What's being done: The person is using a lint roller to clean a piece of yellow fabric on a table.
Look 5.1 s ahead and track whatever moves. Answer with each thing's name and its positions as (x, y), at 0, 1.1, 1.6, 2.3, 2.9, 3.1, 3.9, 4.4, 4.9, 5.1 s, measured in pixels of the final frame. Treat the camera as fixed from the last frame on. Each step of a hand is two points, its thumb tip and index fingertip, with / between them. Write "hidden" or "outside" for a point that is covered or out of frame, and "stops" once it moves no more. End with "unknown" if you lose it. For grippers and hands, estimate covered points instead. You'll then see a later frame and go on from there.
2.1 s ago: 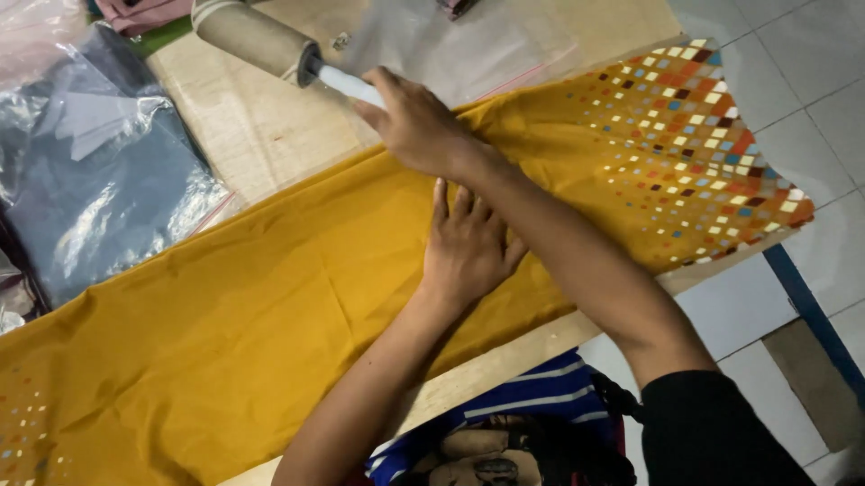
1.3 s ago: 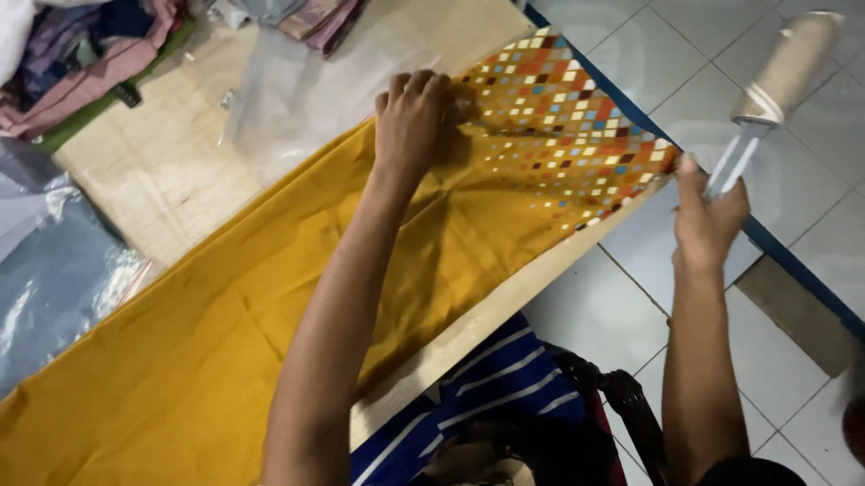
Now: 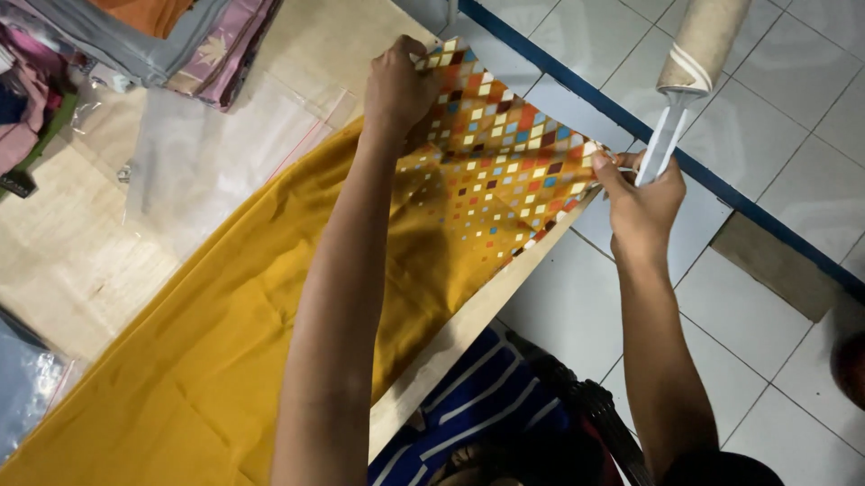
lint roller with white handle: (688, 78) (688, 82) (693, 85) (612, 157) (434, 167) (461, 118) (476, 77) (444, 148) (488, 157) (509, 155)
yellow fabric with diamond pattern: (270, 344) (271, 338) (272, 340) (258, 356) (244, 361) stops
left hand: (427, 74)/(424, 54) (439, 36)/(434, 12) (490, 126)/(490, 98) (545, 261)/(550, 215) (363, 186)/(314, 152) (367, 189)/(315, 151) (365, 188)/(312, 150) (412, 212)/(387, 173) (419, 230)/(384, 173) (422, 236)/(384, 170)
right hand: (597, 155)/(624, 160) (600, 157)/(633, 169) (667, 145)/(649, 150) (634, 215)/(628, 238) (479, 205)/(501, 208) (497, 165)/(514, 166) (504, 126)/(526, 127) (489, 192)/(508, 183) (535, 213)/(544, 219) (553, 204)/(566, 212)

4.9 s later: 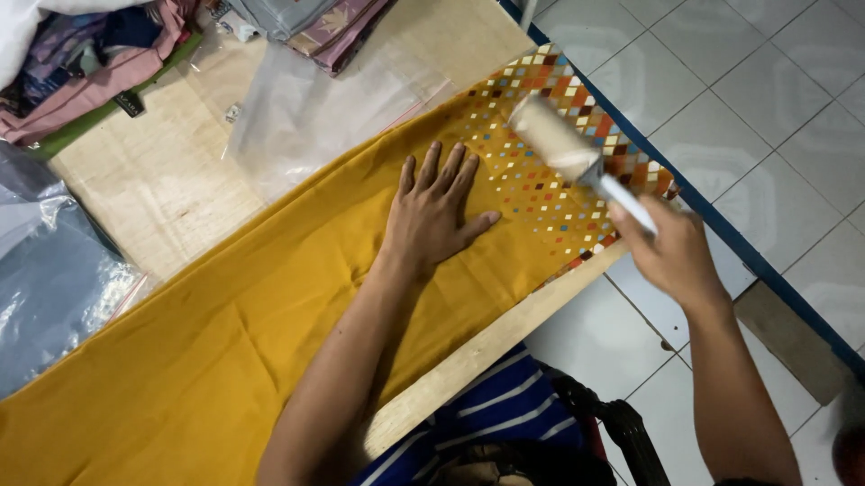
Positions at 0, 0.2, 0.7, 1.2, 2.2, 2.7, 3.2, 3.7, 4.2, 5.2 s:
lint roller with white handle: (576, 159) (590, 164) (585, 199) (692, 117) (729, 102) (724, 104) (736, 107) (730, 112) (739, 115) (774, 104)
yellow fabric with diamond pattern: (303, 311) (303, 311) (303, 311) (304, 307) (297, 322) (297, 325) (296, 329) (301, 319) stops
left hand: (497, 216)/(475, 157) (500, 221)/(476, 154) (499, 221)/(476, 153) (419, 151)/(407, 140) (297, 182)/(293, 183) (287, 217)/(284, 206) (274, 204)/(270, 198) (476, 372)/(475, 302) (475, 381)/(483, 321) (502, 360)/(487, 325)
right hand: (615, 218)/(617, 227) (627, 215)/(634, 227) (630, 255)/(637, 268) (686, 178)/(677, 198) (674, 170)/(698, 186) (669, 173)/(692, 182) (679, 180)/(698, 177) (658, 184)/(697, 177) (671, 185)/(690, 185) (711, 168)/(721, 170)

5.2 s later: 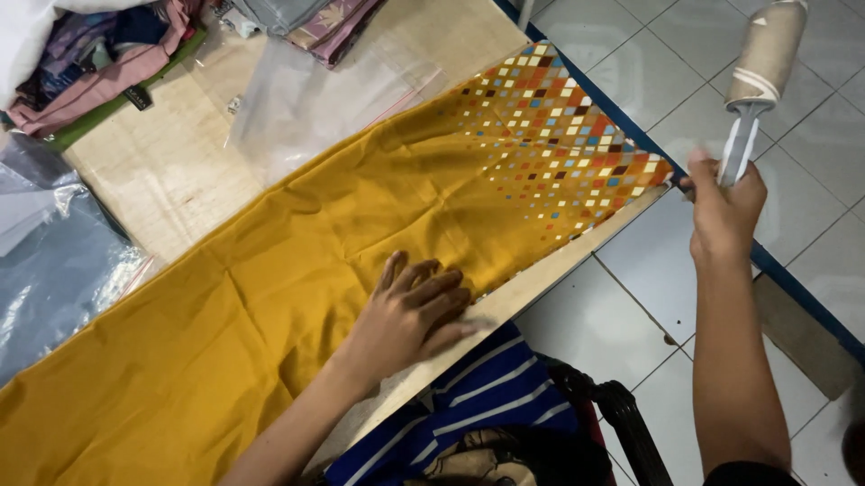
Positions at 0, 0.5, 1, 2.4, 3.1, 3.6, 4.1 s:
lint roller with white handle: (754, 89) (607, 185) (709, 113) (689, 123) (757, 107) (595, 203) (622, 156)
left hand: (483, 336)/(472, 304) (531, 275)/(538, 231) (514, 242)/(507, 237) (529, 264)/(517, 245) (531, 270)/(527, 251) (530, 288)/(536, 258) (533, 294)/(531, 263)
right hand: (695, 154)/(705, 156) (648, 222)/(668, 262) (652, 180)/(672, 174) (623, 192)/(653, 190) (666, 155)/(694, 154) (637, 242)/(650, 279) (650, 208)/(653, 243)

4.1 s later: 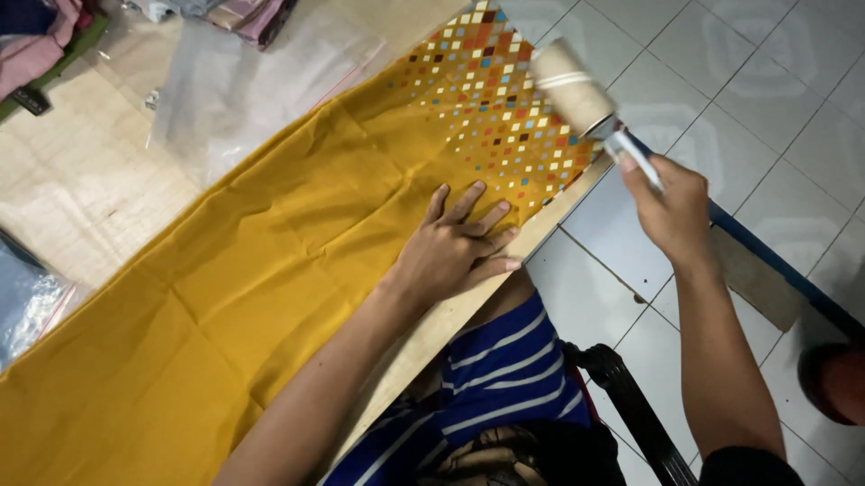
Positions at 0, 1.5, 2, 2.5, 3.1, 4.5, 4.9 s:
lint roller with white handle: (591, 113) (502, 130) (522, 87) (552, 49) (514, 59) (487, 84) (497, 73)
left hand: (520, 266)/(514, 235) (393, 167)/(356, 119) stops
right hand: (624, 163)/(631, 198) (549, 162)/(558, 182) (561, 125)/(569, 152) (577, 79)/(595, 125) (542, 92)/(566, 127) (528, 113)/(548, 137) (538, 111)/(559, 140)

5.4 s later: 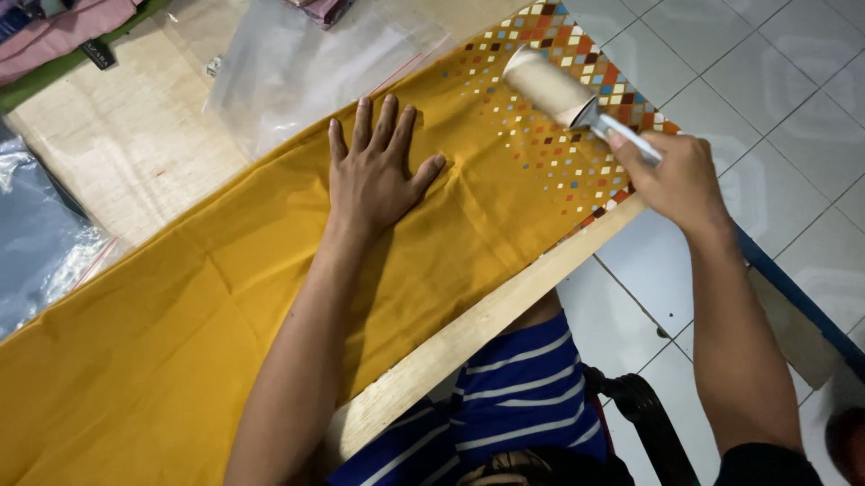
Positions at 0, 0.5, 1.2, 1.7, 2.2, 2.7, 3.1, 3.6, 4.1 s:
lint roller with white handle: (572, 104) (570, 95) (580, 71) (619, 98) (601, 151) (677, 116) (669, 141) (670, 176) (661, 165)
left hand: (442, 158)/(411, 108) (455, 162)/(434, 97) (527, 245)/(530, 186) (528, 242)/(531, 183) (526, 241)/(530, 184) (537, 248)/(553, 200) (568, 304)/(579, 235) (566, 306)/(579, 236) (546, 228)/(552, 173)
right hand: (614, 143)/(640, 181) (611, 142)/(620, 154) (618, 117)/(622, 137) (650, 137)/(671, 173) (654, 177)/(670, 210) (720, 161)/(714, 198) (711, 182)/(713, 227) (724, 213)/(725, 252) (709, 219)/(703, 248)

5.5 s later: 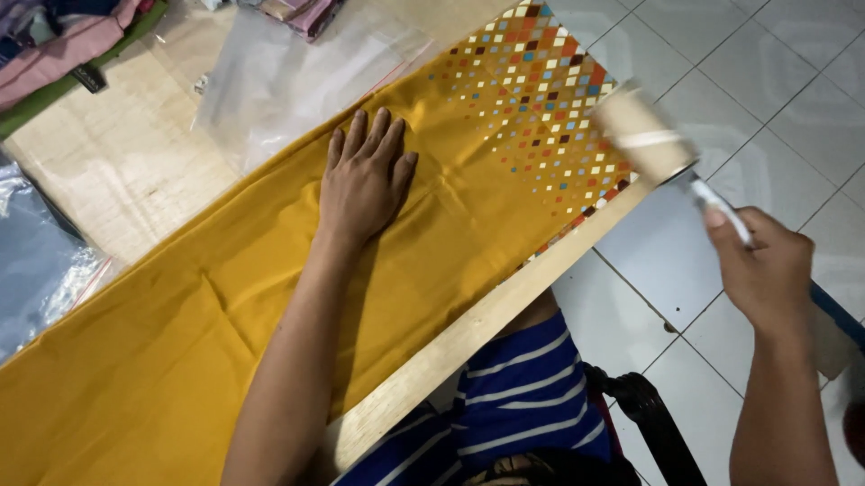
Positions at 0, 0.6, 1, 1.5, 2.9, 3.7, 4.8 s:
lint roller with white handle: (668, 158) (618, 180) (628, 152) (643, 159) (634, 87) (578, 54) (572, 38)
left hand: (411, 156)/(400, 122) (412, 155)/(400, 119) (412, 153)/(400, 116) (561, 293)/(567, 246) (417, 163)/(406, 124) stops
right hand: (713, 212)/(727, 256) (667, 171)/(680, 212) (688, 147)/(683, 186) (689, 176)/(696, 202) (677, 121)/(693, 155) (628, 85)/(626, 117) (603, 65)/(627, 105)

